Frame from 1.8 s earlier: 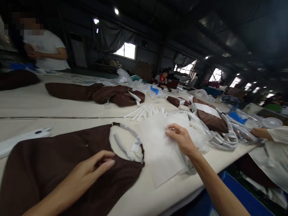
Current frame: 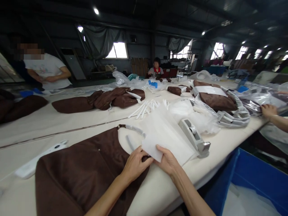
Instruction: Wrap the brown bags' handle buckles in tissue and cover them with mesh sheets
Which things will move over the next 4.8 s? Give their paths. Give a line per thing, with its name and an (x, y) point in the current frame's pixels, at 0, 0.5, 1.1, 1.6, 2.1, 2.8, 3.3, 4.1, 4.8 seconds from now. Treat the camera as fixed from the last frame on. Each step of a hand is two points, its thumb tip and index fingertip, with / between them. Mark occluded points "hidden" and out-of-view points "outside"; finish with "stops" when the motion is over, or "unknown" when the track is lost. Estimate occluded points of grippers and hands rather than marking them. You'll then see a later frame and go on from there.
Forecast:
brown shoulder bag: (83, 177) (82, 179) (71, 202) (65, 202) (70, 199) (78, 195) (82, 211) (70, 214) (75, 181)
small white tissue sheet: (153, 146) (149, 141) (150, 150) (164, 147) (157, 143) stops
left hand: (151, 158)/(152, 156) (142, 159)/(141, 163) (133, 171)/(133, 186) (134, 175)/(136, 189) (138, 181)/(142, 186) (143, 126)/(145, 130) (141, 134)/(145, 142) (143, 182)/(142, 190) (138, 177)/(137, 189)
right hand: (156, 146)/(153, 144) (153, 138)/(150, 136) (155, 148)/(152, 148) (172, 143)/(177, 137) (146, 151)/(145, 155) (148, 165)/(147, 173) (150, 167)/(149, 167) (153, 161)/(153, 160) (168, 145)/(169, 141)

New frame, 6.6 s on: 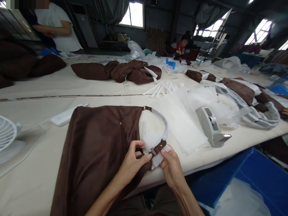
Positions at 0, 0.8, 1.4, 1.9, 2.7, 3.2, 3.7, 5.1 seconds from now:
brown shoulder bag: (99, 153) (96, 159) (98, 157) (99, 156) (103, 148) (104, 148) (98, 153) (106, 139)
small white tissue sheet: (157, 154) (148, 158) (154, 150) (156, 146) (149, 142) (153, 139) (155, 143) (170, 147)
left hand: (150, 154)/(143, 144) (153, 155)/(155, 150) (153, 157)/(155, 154) (156, 155)/(157, 153) (152, 155)/(152, 157) (152, 148)/(153, 148) (156, 151)/(155, 159) (163, 150)/(159, 154)
right hand: (161, 149)/(160, 143) (169, 156)/(163, 154) (158, 152)/(159, 150) (158, 152)/(158, 137) (162, 149)/(155, 153) (162, 149)/(155, 154) (171, 144)/(164, 140) (161, 148)/(160, 150)

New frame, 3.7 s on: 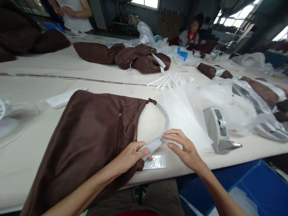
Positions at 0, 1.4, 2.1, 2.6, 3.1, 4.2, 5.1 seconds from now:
brown shoulder bag: (88, 144) (100, 132) hidden hidden hidden (96, 133) (99, 129)
small white tissue sheet: (152, 148) (157, 150) hidden hidden hidden (153, 149) (153, 148)
piece of clear tape: hidden hidden hidden (243, 142) (235, 159) (155, 150) (155, 149)
left hand: (153, 151)/(151, 158) (161, 152)/(156, 154) unknown
right hand: (171, 145)/(164, 140) (159, 148)/(158, 150) (232, 134)/(236, 142) (247, 143)/(249, 147) (235, 151)/(237, 159) (159, 148)/(160, 153) (157, 150)/(152, 152)

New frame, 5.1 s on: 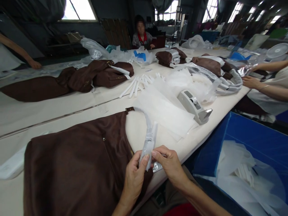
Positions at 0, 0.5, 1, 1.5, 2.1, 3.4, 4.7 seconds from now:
brown shoulder bag: (76, 171) (74, 161) (68, 170) (81, 184) (81, 170) (75, 150) (71, 152)
small white tissue sheet: (147, 153) (148, 154) (147, 152) (157, 159) (157, 159) hidden hidden
left hand: (150, 155)/(150, 156) (151, 160)/(144, 149) (148, 158)/(144, 147) (129, 163)/(129, 155) (124, 114)/(124, 113) (135, 134)/(130, 138) (133, 132)/(131, 137)
right hand: (152, 152)/(149, 157) (146, 151)/(143, 154) (144, 150)/(141, 151) (173, 140)/(171, 134) (152, 148)/(146, 142) (150, 118)/(143, 112) (188, 69)/(191, 70)

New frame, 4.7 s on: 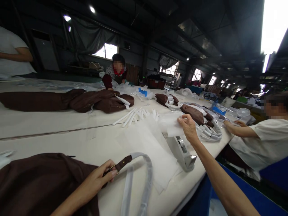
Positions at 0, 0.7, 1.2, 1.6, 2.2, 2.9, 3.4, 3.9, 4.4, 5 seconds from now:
brown shoulder bag: (45, 186) outside outside outside outside outside outside outside outside outside
small white tissue sheet: (171, 124) (124, 173) (121, 172) (124, 172) (116, 172) (114, 176) (115, 173) (115, 173) (114, 176) (114, 178)
left hand: (118, 170)/(113, 177) (116, 168)/(112, 170) (114, 170)/(114, 170) (113, 175)/(116, 170) (112, 178)/(114, 169) (110, 178)/(112, 176) (112, 178)/(109, 180) (114, 179)/(114, 176) (111, 179)/(109, 174) (102, 179)/(109, 179)
right hand: (179, 118)/(181, 119) (128, 157)/(127, 161) (127, 161)/(127, 160) (126, 168)/(129, 163) (118, 171)/(120, 164) (130, 182)/(124, 176) (120, 174)/(125, 175) (120, 175)/(125, 159) (121, 175)/(115, 172) (123, 174)/(116, 178)

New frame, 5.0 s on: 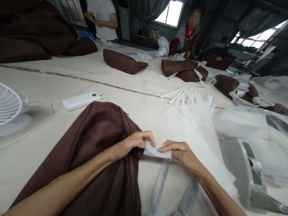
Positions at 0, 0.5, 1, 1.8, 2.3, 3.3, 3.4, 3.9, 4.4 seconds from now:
brown shoulder bag: (90, 165) (90, 161) (127, 143) (129, 139) (120, 141) (96, 149) (95, 147) (102, 145) (107, 140)
small white tissue sheet: (158, 151) (155, 151) (160, 140) (163, 140) (163, 141) (161, 144) (160, 143) stops
piece of clear tape: hidden hidden hidden (277, 192) outside (162, 149) (161, 147) (162, 145) (162, 144)
left hand: (148, 146)/(153, 148) (160, 153)/(153, 157) (165, 139)/(156, 145) (167, 142)/(161, 145) unknown
right hand: (166, 153)/(159, 152) (167, 155)/(156, 155) (239, 179)/(231, 167) (281, 193)/(284, 198) outside (163, 147)/(162, 154) (163, 147)/(161, 154) (165, 146)/(167, 147) (165, 146)/(160, 149)

